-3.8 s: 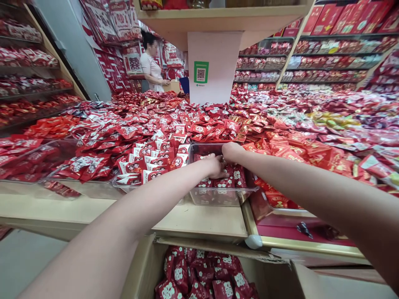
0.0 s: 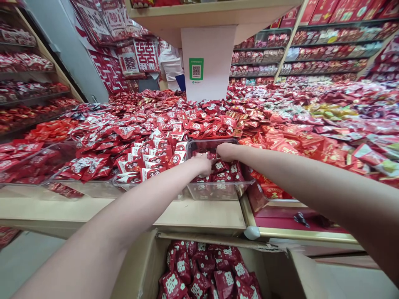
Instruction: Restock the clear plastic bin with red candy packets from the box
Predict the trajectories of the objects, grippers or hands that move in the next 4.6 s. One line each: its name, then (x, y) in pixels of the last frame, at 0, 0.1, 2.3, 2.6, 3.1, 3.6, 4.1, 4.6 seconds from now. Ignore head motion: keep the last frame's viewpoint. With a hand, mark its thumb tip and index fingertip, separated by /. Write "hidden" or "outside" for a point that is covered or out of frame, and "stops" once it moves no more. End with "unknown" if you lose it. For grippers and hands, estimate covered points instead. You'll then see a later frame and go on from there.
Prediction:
left hand: (214, 175)/(217, 162) (213, 174)/(215, 163) (206, 188)/(211, 182) (201, 185)/(204, 178) (198, 172)/(203, 169) (204, 173)/(210, 169) (188, 266)/(193, 258) outside
right hand: (225, 160)/(222, 159) (224, 162)/(221, 160) (226, 183)/(222, 181) (226, 181)/(222, 179) (222, 179)/(219, 176) (229, 183)/(222, 185) (223, 189)/(226, 188) (209, 184)/(217, 184)

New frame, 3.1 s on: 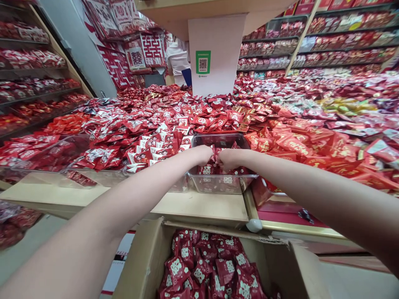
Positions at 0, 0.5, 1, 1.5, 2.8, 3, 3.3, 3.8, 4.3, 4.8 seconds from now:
red candy packet: hidden hidden hidden outside (220, 162) (221, 163) hidden hidden hidden hidden
left hand: (203, 165)/(207, 163) (208, 165)/(214, 163) (191, 247)/(197, 241) outside (217, 176)/(220, 177) (217, 177)/(221, 180) (216, 163)/(217, 160) outside outside/(210, 293) (205, 277)/(201, 245)
right hand: (225, 172)/(223, 169) (233, 176)/(225, 178) (227, 181)/(230, 181) (213, 176)/(220, 177) unknown

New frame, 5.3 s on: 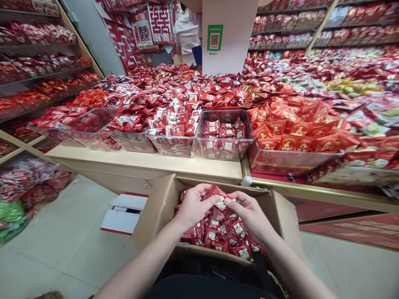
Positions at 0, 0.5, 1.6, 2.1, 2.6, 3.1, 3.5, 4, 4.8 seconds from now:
small bunch of red candy packets: (216, 199) (197, 193) (214, 131) (213, 130) (219, 129) (220, 130) hidden hidden hidden
left hand: (221, 198)/(219, 191) (196, 188)/(192, 177) (219, 125)/(217, 125) unknown
right hand: (227, 200)/(226, 202) (223, 152)/(220, 153) (220, 141)/(214, 143) (216, 141)/(211, 142) (228, 139)/(224, 139) (233, 140)/(226, 145) (231, 141)/(221, 145) (226, 136)/(223, 133) (219, 135)/(217, 131)

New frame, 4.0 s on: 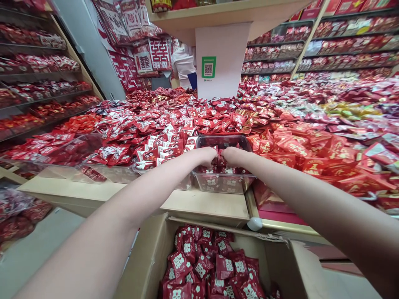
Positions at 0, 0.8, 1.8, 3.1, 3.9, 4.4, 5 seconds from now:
left hand: (211, 170)/(214, 165) (206, 167)/(209, 162) (209, 172)/(211, 170) (207, 160)/(211, 159) (210, 173)/(213, 158) (208, 173)/(214, 159) (211, 163)/(213, 159)
right hand: (228, 166)/(225, 162) (220, 166)/(218, 160) (215, 176)/(211, 174) (215, 167)/(214, 162) (230, 163)/(229, 159) (227, 157)/(225, 154) (228, 156)/(225, 152)

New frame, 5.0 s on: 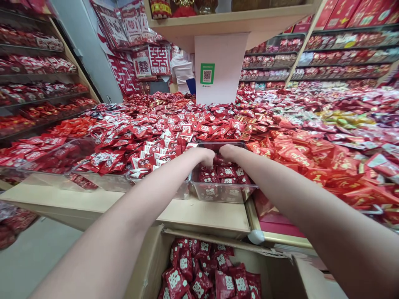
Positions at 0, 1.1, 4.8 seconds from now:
left hand: (211, 171)/(212, 167) (231, 172)/(229, 166) (219, 185)/(220, 169)
right hand: (228, 164)/(225, 159) (237, 160)/(232, 154) unknown

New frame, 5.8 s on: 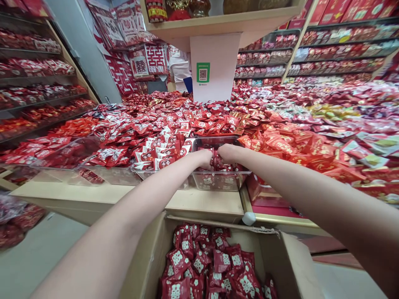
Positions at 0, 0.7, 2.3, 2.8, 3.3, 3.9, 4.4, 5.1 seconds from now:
red candy packet: hidden hidden hidden hidden hidden (236, 268) (236, 262) (214, 266)
left hand: (214, 169)/(218, 160) (205, 293)/(209, 255) (195, 275)/(199, 267) (194, 273)/(198, 267) (196, 273)/(199, 263) (207, 282)/(204, 264) (200, 252)/(201, 243) (214, 257)/(206, 246)
right hand: (222, 162)/(220, 159) (233, 290)/(230, 244) (215, 184)/(220, 174) (215, 183)/(221, 174) (221, 178)/(221, 173) (239, 298)/(232, 248) (241, 255)/(240, 249) (221, 268)/(219, 256)

